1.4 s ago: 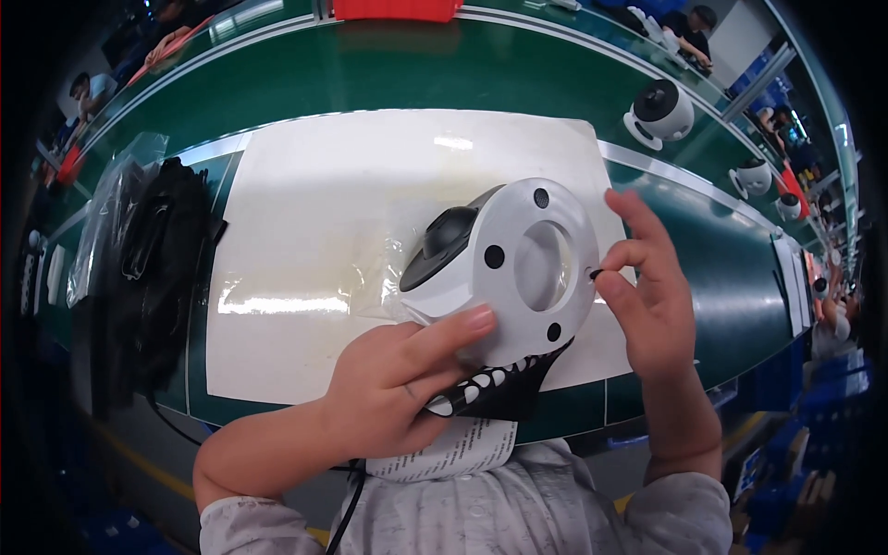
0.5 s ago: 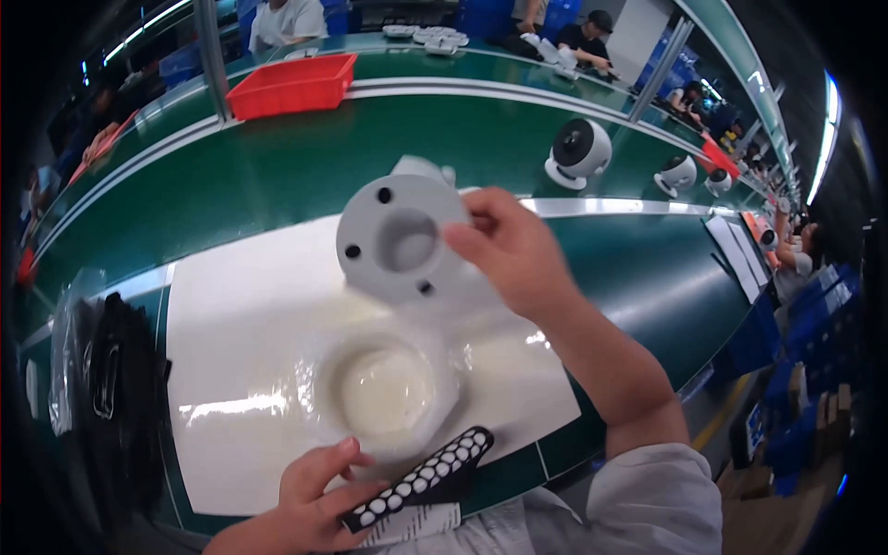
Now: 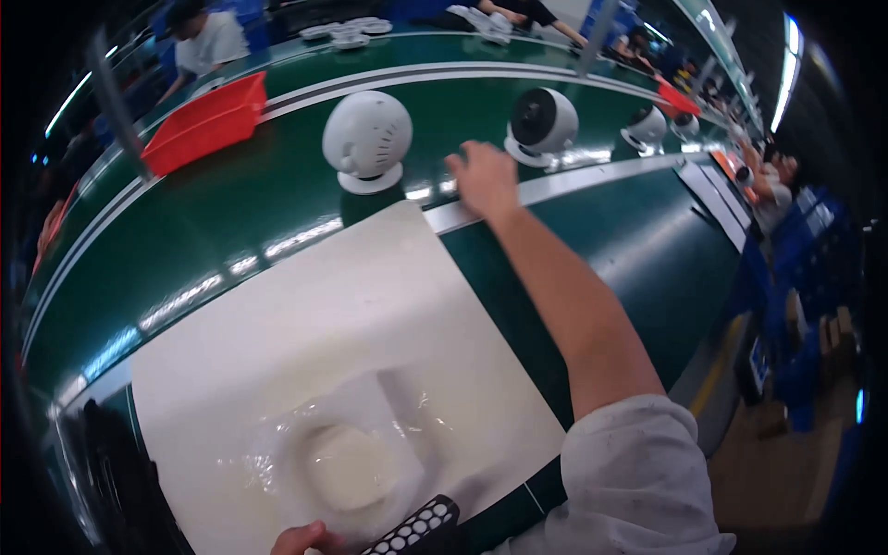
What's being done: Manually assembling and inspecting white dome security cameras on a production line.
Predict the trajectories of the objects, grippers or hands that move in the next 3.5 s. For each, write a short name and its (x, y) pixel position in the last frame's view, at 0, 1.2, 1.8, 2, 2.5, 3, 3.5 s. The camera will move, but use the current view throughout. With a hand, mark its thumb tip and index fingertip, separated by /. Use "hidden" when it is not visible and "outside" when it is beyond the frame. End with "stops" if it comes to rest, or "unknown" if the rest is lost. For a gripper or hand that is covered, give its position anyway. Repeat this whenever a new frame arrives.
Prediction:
white dome security camera: (541, 126) (520, 133) (271, 426) (288, 400) stops
black sheet of adhesive pads: (416, 534) (337, 516) outside (342, 542) (312, 548) (328, 554) (333, 542)
left hand: outside/(341, 554) (283, 538)/(273, 515) outside outside/(273, 549) (293, 553)/(261, 542) (321, 549)/(306, 546) (329, 533)/(316, 513)
right hand: (455, 166)/(470, 154) (512, 143)/(526, 131) (272, 426)/(260, 373) (379, 501)/(329, 425) (358, 515)/(318, 482) (354, 538)/(304, 521) (352, 533)/(334, 547)

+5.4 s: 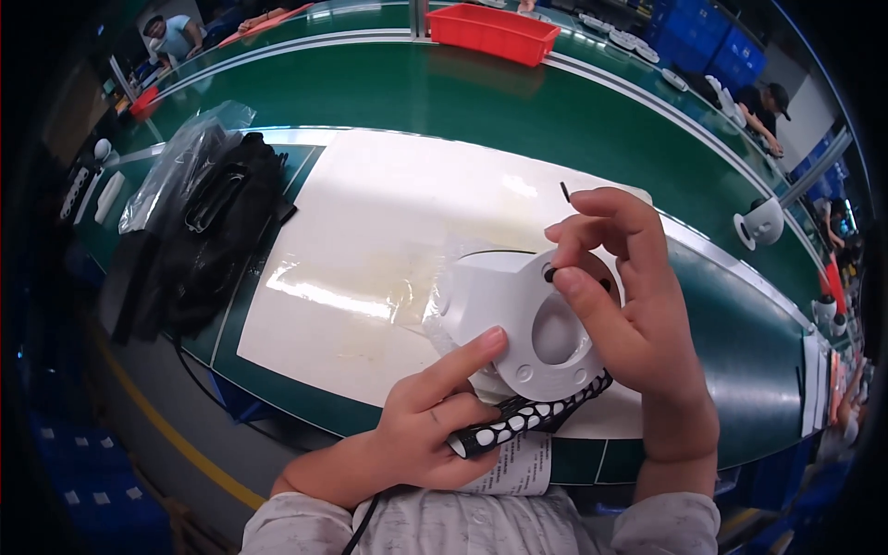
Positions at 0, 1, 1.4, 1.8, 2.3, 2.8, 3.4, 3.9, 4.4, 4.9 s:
white dome security camera: (534, 319) (522, 320) (537, 320) (539, 316) (544, 305) (556, 323) (689, 169) (724, 191) stops
black sheet of adhesive pads: (524, 423) (514, 424) (525, 418) (523, 416) (527, 407) (555, 421) (544, 415) (468, 293) (432, 263) (432, 263)
left hand: (488, 433)/(489, 414) (495, 425)/(503, 396) (506, 418)/(500, 400) (505, 415)/(486, 403) (509, 408)/(489, 395) (525, 427)/(497, 421) (518, 429)/(511, 415) (441, 231)/(435, 187) (365, 162)/(374, 149) unknown
right hand: (574, 286)/(580, 194) (558, 387)/(556, 369) (583, 411)/(589, 382) (592, 395)/(596, 389) (601, 379)/(603, 365) (651, 279)/(627, 249) (651, 197)/(655, 200) (632, 243)/(637, 229) (626, 223)/(628, 212) (619, 215)/(640, 205)

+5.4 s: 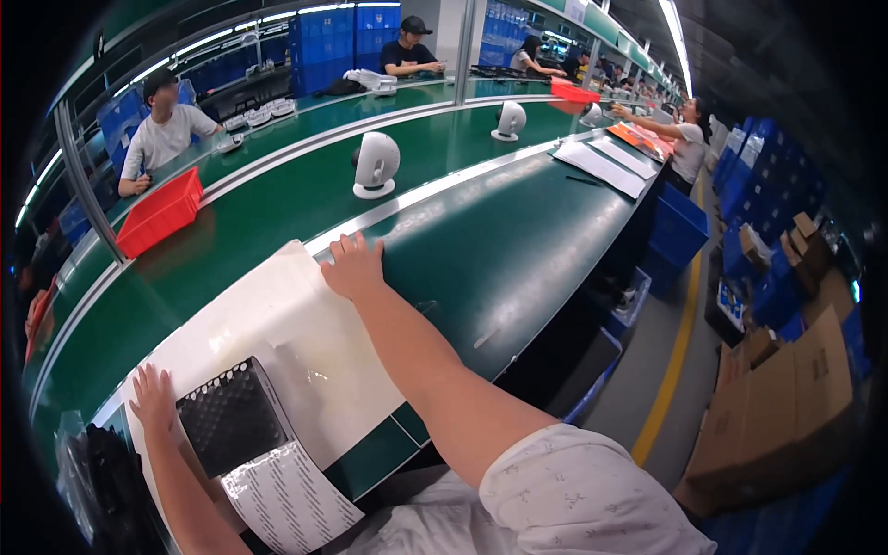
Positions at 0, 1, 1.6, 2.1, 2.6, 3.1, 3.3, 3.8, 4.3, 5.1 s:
left hand: (164, 376)/(147, 369) (177, 326)/(164, 316) (207, 328)/(200, 307) (213, 332)/(211, 315) (216, 334)/(209, 318) stops
right hand: (327, 263)/(337, 242) (261, 255)/(259, 231) (212, 334)/(214, 314) (219, 337)/(216, 315) (220, 335)/(213, 298) unknown

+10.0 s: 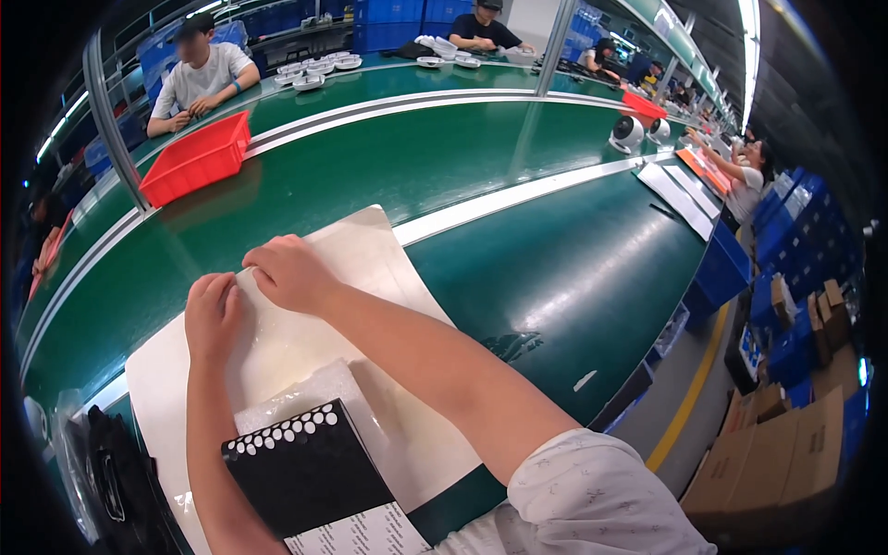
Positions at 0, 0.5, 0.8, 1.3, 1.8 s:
large white work mat: (298, 358) (297, 354) (298, 351) (291, 392) (291, 392)
right hand: (257, 271)/(251, 266) (256, 271)/(249, 267) (258, 270)/(252, 266) (291, 174)/(295, 162) (636, 528)/(656, 492)

